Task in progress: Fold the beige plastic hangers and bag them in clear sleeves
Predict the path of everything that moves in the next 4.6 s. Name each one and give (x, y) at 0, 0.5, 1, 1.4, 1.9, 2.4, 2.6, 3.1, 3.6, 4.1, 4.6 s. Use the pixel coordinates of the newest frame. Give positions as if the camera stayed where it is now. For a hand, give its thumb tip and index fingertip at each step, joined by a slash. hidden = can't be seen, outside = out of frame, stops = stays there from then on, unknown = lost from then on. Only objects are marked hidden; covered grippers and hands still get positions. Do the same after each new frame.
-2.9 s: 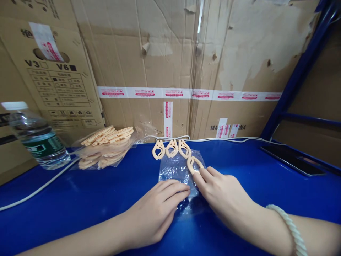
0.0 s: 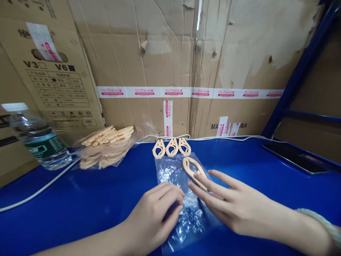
folded beige plastic hanger: (196, 174) (195, 173) (195, 172) (194, 172) (197, 170) (195, 176) (194, 172) (194, 166) (187, 166) (182, 174) (182, 174)
clear plastic sleeve: (185, 197) (184, 194) (183, 194) (186, 195) (192, 196) (202, 203) (200, 198) (200, 194) (198, 193) (183, 205) (185, 204)
folded beige plastic hanger: (184, 147) (184, 147) (184, 147) (184, 147) (184, 147) (184, 147) (184, 147) (184, 147) (184, 147) (184, 147) (192, 148)
left hand: (178, 203)/(184, 211) (178, 214)/(190, 225) (178, 213)/(189, 224) (180, 212)/(195, 218) (189, 236)/(193, 195) (183, 209)/(191, 197) (171, 182)/(172, 162) (170, 188)/(171, 168) (170, 191)/(174, 170) (155, 171)/(165, 160) (179, 239)/(185, 234)
right hand: (208, 204)/(194, 195) (204, 196)/(198, 187) (205, 204)/(198, 199) (203, 193)/(200, 178) (211, 183)/(213, 179) (210, 185)/(211, 183) (208, 179)/(211, 179) (211, 170)/(210, 169) (202, 169)/(203, 169) (213, 155)/(205, 157) (191, 149)/(188, 144)

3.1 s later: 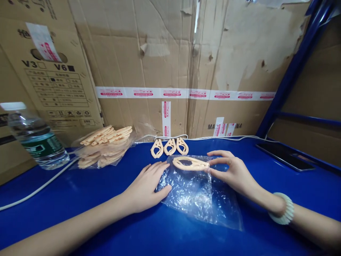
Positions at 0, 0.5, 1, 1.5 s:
folded beige plastic hanger: (191, 164) (185, 165) (181, 172) (181, 172)
clear plastic sleeve: (197, 191) (195, 189) (181, 200) (183, 200)
folded beige plastic hanger: (182, 146) (182, 146) (182, 146) (190, 148)
left hand: (169, 185)/(170, 167) (169, 188)/(172, 169) (154, 169)/(164, 159) (177, 231)/(183, 226)
right hand: (207, 168)/(207, 167) (200, 167)/(200, 167) (209, 153)/(202, 156) (189, 148)/(186, 144)

